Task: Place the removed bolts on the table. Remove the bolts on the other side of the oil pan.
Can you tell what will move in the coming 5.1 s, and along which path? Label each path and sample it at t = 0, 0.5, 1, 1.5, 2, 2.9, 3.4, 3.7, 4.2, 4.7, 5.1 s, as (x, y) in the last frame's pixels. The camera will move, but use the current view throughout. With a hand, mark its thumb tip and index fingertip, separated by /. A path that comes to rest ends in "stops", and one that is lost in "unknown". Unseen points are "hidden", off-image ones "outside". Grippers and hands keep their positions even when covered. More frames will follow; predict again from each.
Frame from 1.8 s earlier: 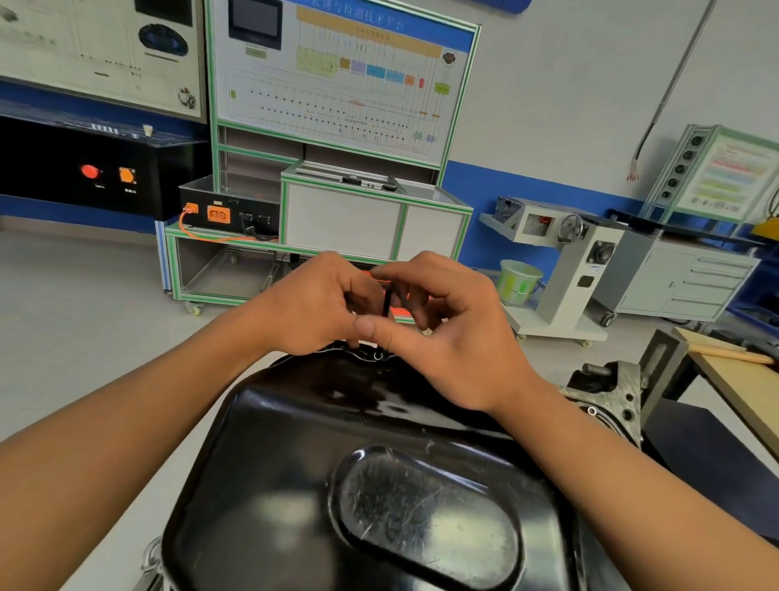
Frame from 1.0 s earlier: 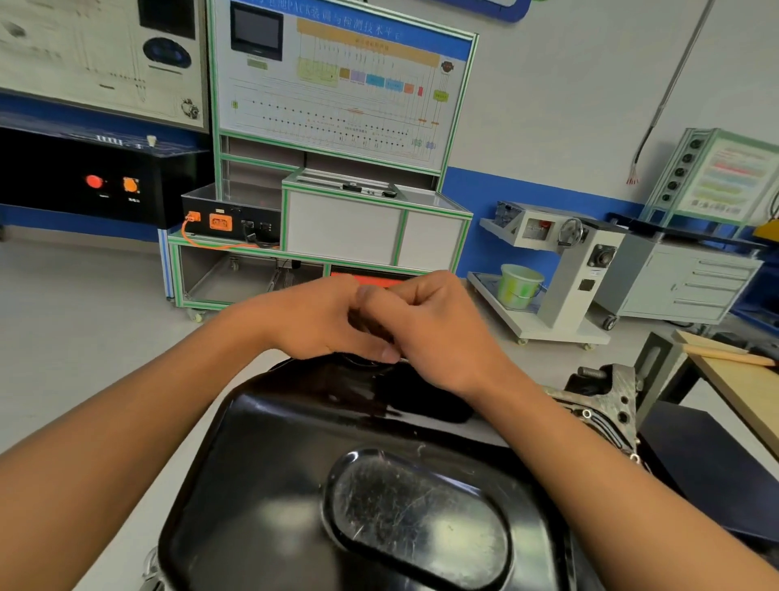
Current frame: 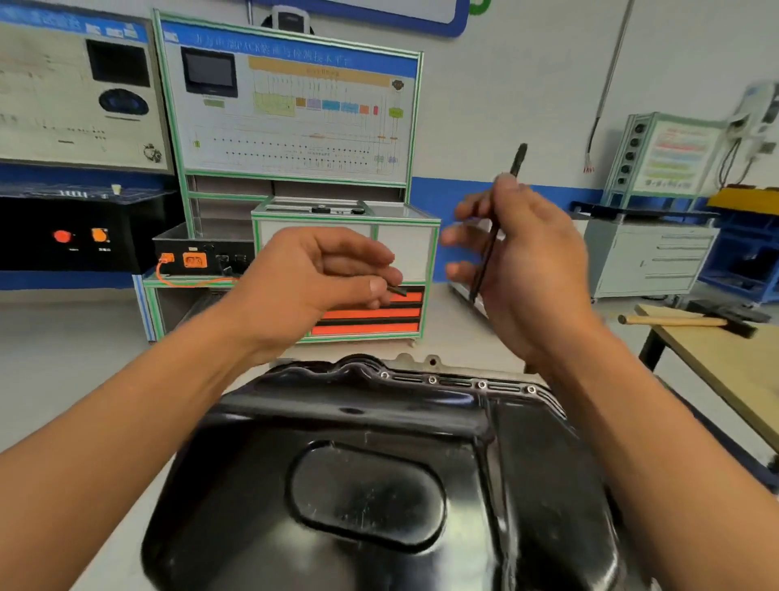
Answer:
black L-shaped hex key: (495, 225) outside outside outside (409, 300) (384, 319) (377, 322) (381, 321) (375, 327) (385, 329) (369, 329)
small socket-head bolt: (397, 290) outside outside outside hidden hidden hidden hidden hidden hidden hidden
left hand: (384, 295)/(390, 263) outside outside outside (399, 217)/(408, 213) (379, 306)/(394, 296) (360, 309)/(384, 299) (372, 322)/(392, 306) (360, 307)/(380, 307) (376, 326)/(397, 311) (370, 298)/(381, 308)
right hand: (491, 177)/(470, 208) outside outside outside (391, 287)/(391, 304) (369, 332)/(371, 350) (373, 338)/(380, 357) (374, 334)/(378, 353) (365, 354)/(377, 371) (371, 350)/(371, 362) (366, 359)/(374, 371)

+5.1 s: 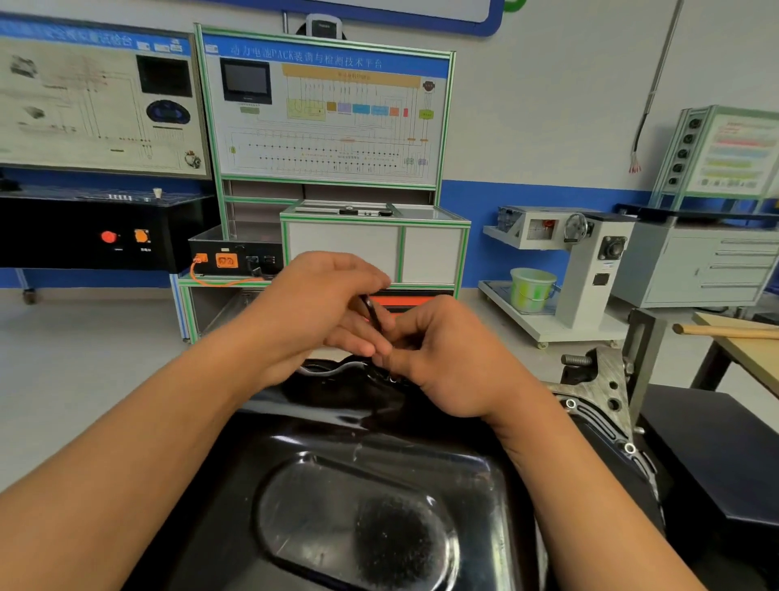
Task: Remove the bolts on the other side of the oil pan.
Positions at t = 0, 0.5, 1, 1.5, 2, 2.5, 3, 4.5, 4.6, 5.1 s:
black L-shaped hex key: (376, 322) (391, 327) (396, 308) (397, 320) (396, 330) (401, 328) (394, 330) (396, 313) (401, 315) (401, 319)
left hand: (377, 285)/(390, 297) (398, 308)/(412, 305) (413, 325)/(413, 314) (415, 339)/(421, 338) (402, 356)/(415, 341) (419, 353)/(407, 341) (404, 348)/(416, 338) (427, 345)/(409, 330) (418, 340)/(432, 325) (426, 342)/(426, 328)
right hand: (372, 356)/(381, 371) (375, 351)/(382, 355) (376, 345)/(385, 348) (385, 359)/(398, 357) (382, 365)/(414, 367) (382, 372)/(405, 358) (390, 364)/(380, 353) (385, 358)/(387, 350) (386, 360)/(381, 346) (384, 360)/(381, 347)

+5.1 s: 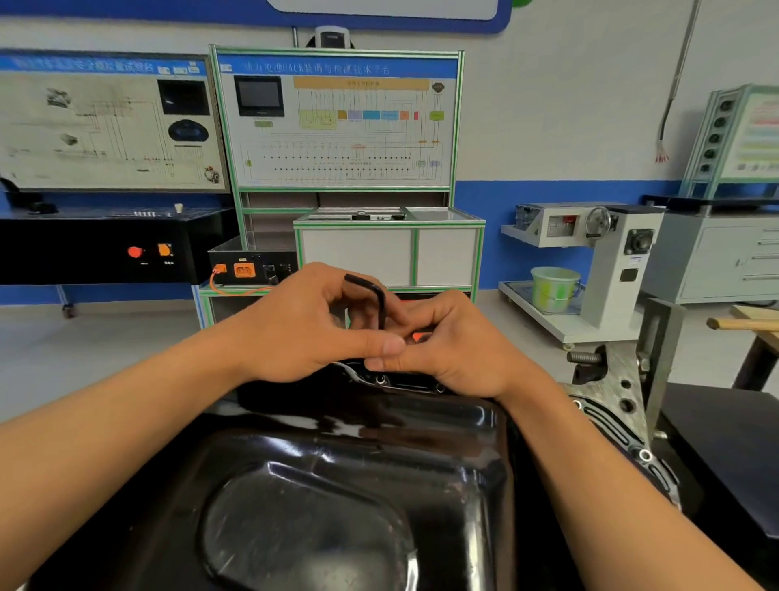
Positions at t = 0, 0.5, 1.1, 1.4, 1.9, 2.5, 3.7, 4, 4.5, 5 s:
left hand: (404, 339)/(407, 324) (393, 344)/(406, 328) (397, 330)/(398, 328) (411, 337)/(376, 333) (409, 338)/(386, 334) (404, 335)/(399, 335) (408, 350)/(399, 335) (396, 331)/(413, 322) (409, 336)/(395, 324) (405, 338)/(398, 329)
right hand: (366, 361)/(364, 346) (368, 364)/(364, 348) (371, 369)/(370, 356) (385, 383)/(379, 369) (384, 382)/(375, 374) (385, 381)/(368, 374) (366, 372)/(378, 369) (366, 370)/(376, 369) (366, 361)/(373, 358) (378, 370)/(374, 366)

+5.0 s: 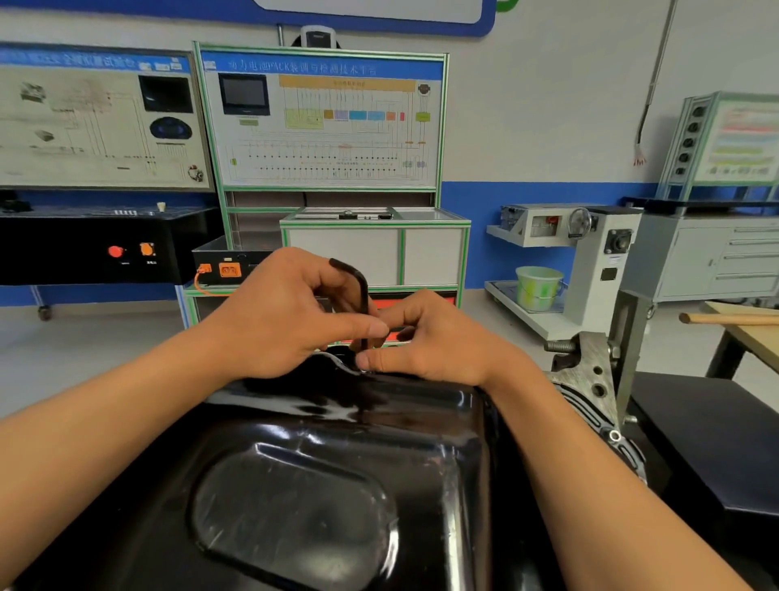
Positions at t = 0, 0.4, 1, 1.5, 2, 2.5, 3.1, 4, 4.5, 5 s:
black L-shaped hex key: (364, 306) (360, 309) (359, 304) (354, 314) (356, 316) (351, 302) (361, 317) (458, 204) outside outside
small socket-head bolt: (365, 370) (367, 369) (364, 368) (364, 368) (364, 369) (360, 365) (366, 368) (528, 282) hidden hidden
left hand: (388, 326)/(381, 318) (395, 319)/(360, 311) (385, 306)/(354, 301) (386, 329)/(352, 326) (384, 341)/(360, 327) (374, 330)/(373, 319) (371, 320)/(387, 308) (459, 188)/(465, 187) outside outside
right hand: (362, 359)/(359, 356) (379, 372)/(359, 359) (372, 372)/(340, 343) (380, 355)/(358, 345) (347, 356)/(354, 351) (345, 353)/(353, 341) (378, 369)/(361, 353) (516, 298)/(504, 281) outside unknown

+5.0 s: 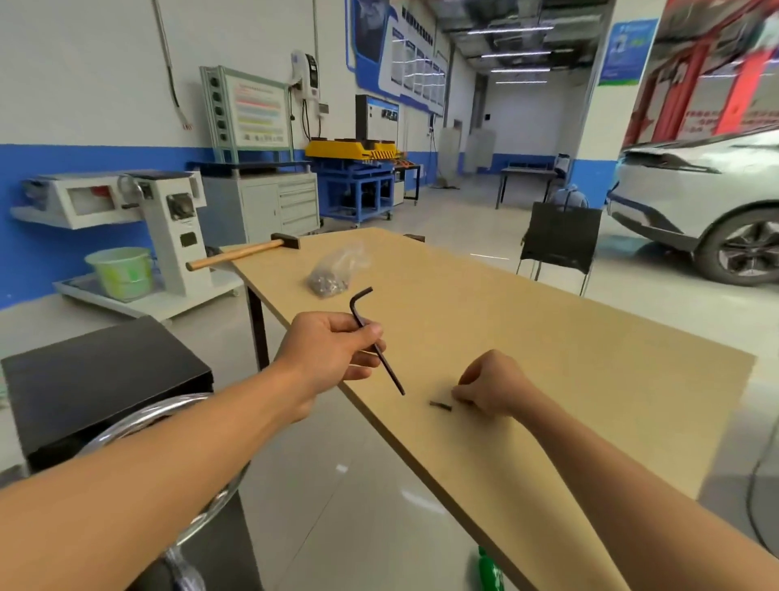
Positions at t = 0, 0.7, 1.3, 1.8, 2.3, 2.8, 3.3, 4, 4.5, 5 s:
black L-shaped hex key: (375, 345) outside hidden outside hidden outside hidden hidden hidden hidden
left hand: (376, 329)/(381, 337) outside unknown
right hand: (455, 390)/(460, 390) (0, 316)/(2, 318) outside outside outside outside unknown

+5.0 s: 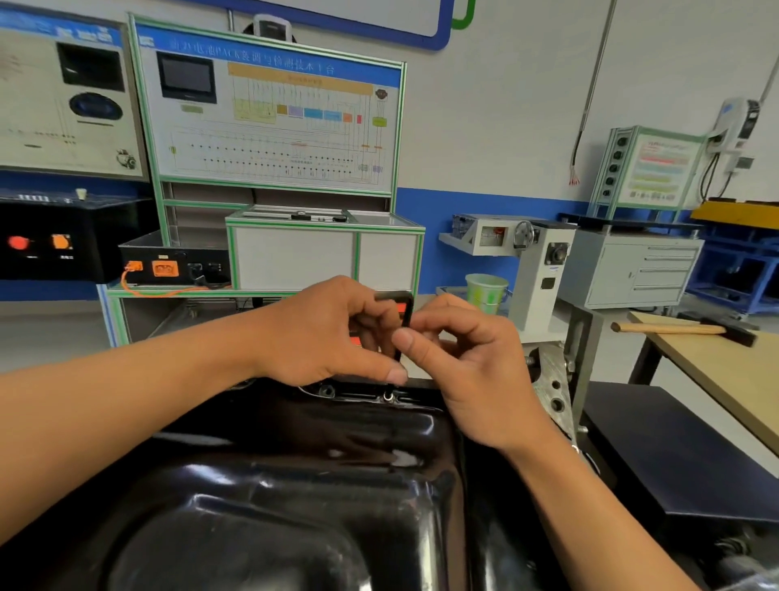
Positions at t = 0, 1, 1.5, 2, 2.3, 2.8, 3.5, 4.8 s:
left hand: (404, 378)/(398, 364) (420, 387)/(410, 379) (414, 376)/(417, 366) (401, 368)/(418, 363) (414, 375)/(414, 369) (421, 380)/(414, 366) (407, 367)/(421, 367) (396, 365)/(413, 360)
right hand: (392, 338)/(395, 334) (377, 355)/(390, 339) (386, 345)/(377, 324) (394, 330)/(375, 322) (391, 338)/(409, 344) (393, 336)/(399, 329) (403, 326)/(385, 310) (401, 327)/(379, 307)

